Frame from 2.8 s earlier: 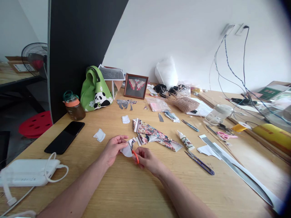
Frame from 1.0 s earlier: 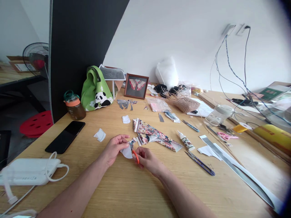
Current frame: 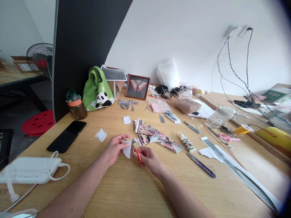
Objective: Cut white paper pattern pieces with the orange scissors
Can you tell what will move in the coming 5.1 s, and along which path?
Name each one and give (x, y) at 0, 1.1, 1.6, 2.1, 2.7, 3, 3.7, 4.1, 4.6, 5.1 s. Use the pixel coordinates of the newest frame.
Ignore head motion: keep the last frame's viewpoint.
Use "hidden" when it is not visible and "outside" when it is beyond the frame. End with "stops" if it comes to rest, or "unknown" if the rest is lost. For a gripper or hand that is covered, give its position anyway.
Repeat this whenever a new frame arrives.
white paper pattern with floral fabric: (128, 148) (125, 142) (125, 142) (125, 143) stops

